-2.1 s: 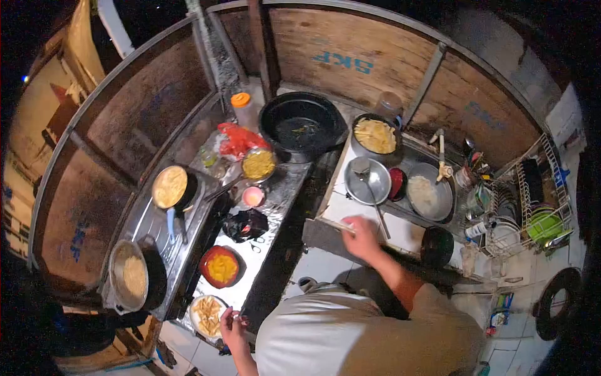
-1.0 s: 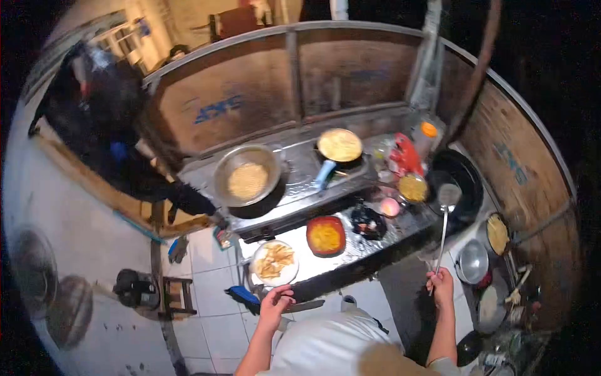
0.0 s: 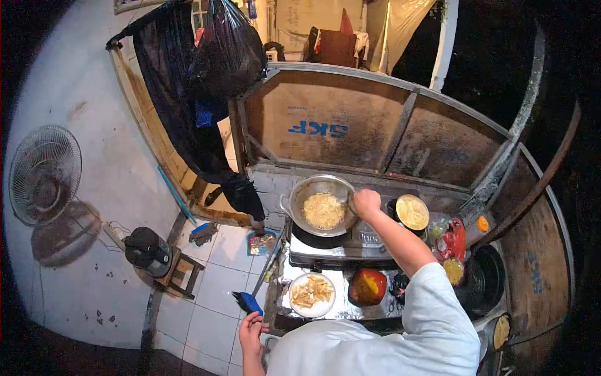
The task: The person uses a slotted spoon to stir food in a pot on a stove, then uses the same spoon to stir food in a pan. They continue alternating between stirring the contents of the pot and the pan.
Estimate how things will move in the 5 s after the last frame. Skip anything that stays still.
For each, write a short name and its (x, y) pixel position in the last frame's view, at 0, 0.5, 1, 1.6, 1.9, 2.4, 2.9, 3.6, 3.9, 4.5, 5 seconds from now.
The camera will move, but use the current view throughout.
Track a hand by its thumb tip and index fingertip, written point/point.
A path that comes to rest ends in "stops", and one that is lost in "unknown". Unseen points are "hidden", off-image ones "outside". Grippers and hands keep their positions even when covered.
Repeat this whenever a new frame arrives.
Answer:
long-handled metal spatula: (346, 193) (347, 208) (349, 197) (348, 207) (345, 218) (336, 203) (350, 205) (349, 213) (340, 227) (336, 203) (316, 216)
left hand: (259, 323)/(257, 313) (263, 318)/(259, 309) (261, 316)/(259, 308) (258, 323)/(254, 314) (256, 321)/(253, 311) (264, 314)/(262, 305) (263, 316)/(261, 306) (269, 309)/(269, 298) stops
right hand: (360, 200)/(360, 202) (367, 207)/(368, 205) (371, 201)/(373, 203) (353, 191)/(354, 187) (360, 206)/(360, 204) (363, 213)/(364, 215) (362, 205)/(364, 205) (384, 230)/(382, 223) (368, 247)/(367, 240) (363, 222)/(362, 219) (326, 206)/(328, 207)

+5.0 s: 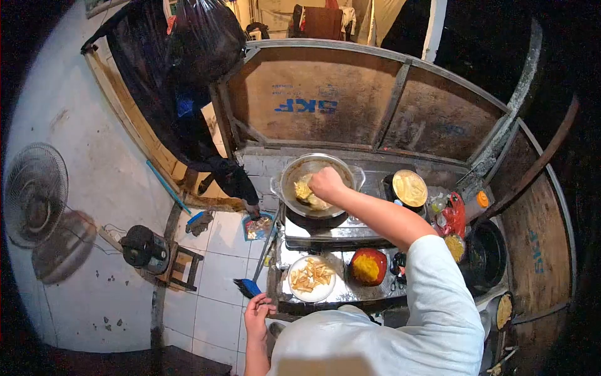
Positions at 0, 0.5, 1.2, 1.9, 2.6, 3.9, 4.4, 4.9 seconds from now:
long-handled metal spatula: (308, 199) (296, 185) (337, 182) (347, 205) (351, 178) (341, 183) (335, 190) (344, 175)
right hand: (318, 188)/(321, 189) (307, 180)/(310, 182) (359, 176)/(360, 176) (374, 214)/(374, 215) (370, 194)/(372, 195) (350, 171)/(350, 171) (349, 185)/(348, 181) (366, 173)/(367, 174)

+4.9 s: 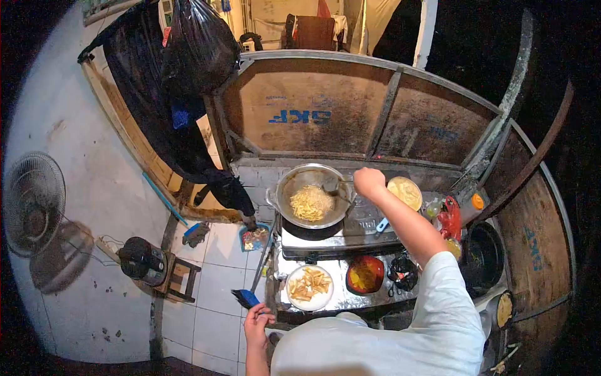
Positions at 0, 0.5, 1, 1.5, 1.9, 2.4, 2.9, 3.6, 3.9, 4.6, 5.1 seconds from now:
long-handled metal spatula: (339, 184) (332, 206) (329, 201) (338, 215) (329, 217) (328, 189) (341, 217) (322, 198) (293, 198) (330, 192) (296, 204)
right hand: (360, 182)/(361, 183) (345, 208)/(345, 207) (353, 213)/(352, 211) (373, 235)/(371, 230) (353, 232)/(352, 228) (350, 204)/(351, 203) (371, 232)/(369, 227) (350, 210)/(351, 209) (308, 192)/(311, 194) (351, 183)/(353, 184) (303, 197)/(307, 197)

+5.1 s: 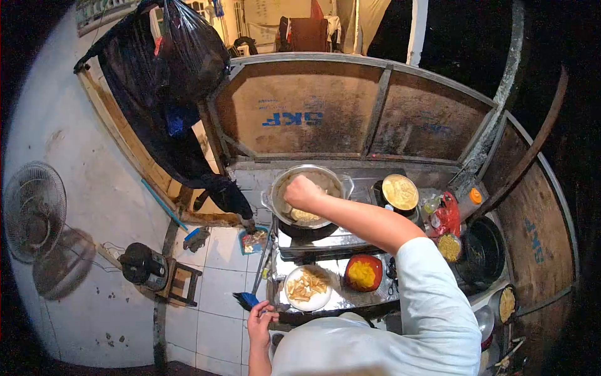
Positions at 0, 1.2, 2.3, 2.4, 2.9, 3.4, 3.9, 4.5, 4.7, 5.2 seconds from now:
long-handled metal spatula: (288, 205) (327, 211) (336, 212) (337, 213) (334, 189) (320, 184) (339, 190) (327, 196) (318, 192) (335, 214)
right hand: (294, 198)/(299, 198) (350, 218)/(351, 219) (363, 230)/(363, 228) (364, 227)/(364, 226) (353, 206)/(353, 207) (340, 197)/(339, 198) (366, 192)/(367, 193) (352, 205)/(353, 206) (341, 208)/(341, 207) (364, 222)/(362, 221)

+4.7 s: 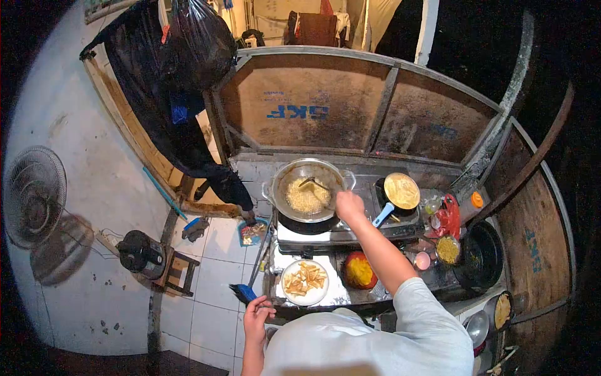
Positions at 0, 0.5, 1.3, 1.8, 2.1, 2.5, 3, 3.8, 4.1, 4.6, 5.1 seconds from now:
long-handled metal spatula: (319, 185) (335, 209) (325, 204) (337, 178) (324, 194) (324, 190) (331, 190) (314, 204) (331, 207) (323, 202) (288, 193)
right hand: (342, 202)/(342, 201) (364, 218)/(363, 217) (350, 219)/(350, 219) (349, 196)/(350, 195) (338, 202)/(341, 200) (361, 194)/(359, 192) (346, 202)/(346, 202) (343, 224)/(341, 221) (361, 229)/(360, 227) (346, 215)/(346, 215) (305, 197)/(307, 199)

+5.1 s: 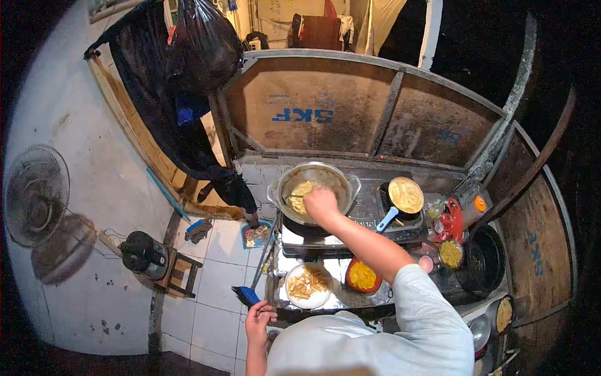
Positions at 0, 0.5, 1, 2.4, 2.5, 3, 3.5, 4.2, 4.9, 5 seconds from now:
long-handled metal spatula: (294, 196) (323, 194) (329, 200) (348, 212) (339, 212) (330, 203) (333, 208) (336, 199) (321, 185) (322, 191)
right hand: (311, 201)/(313, 203) (342, 198)/(345, 199) (360, 212)/(359, 212) (376, 219)/(377, 219) (365, 223)/(366, 223) (355, 220)/(356, 220) (354, 228)/(353, 228) (359, 219)/(358, 220) (338, 201)/(340, 201) (336, 207)/(338, 206)

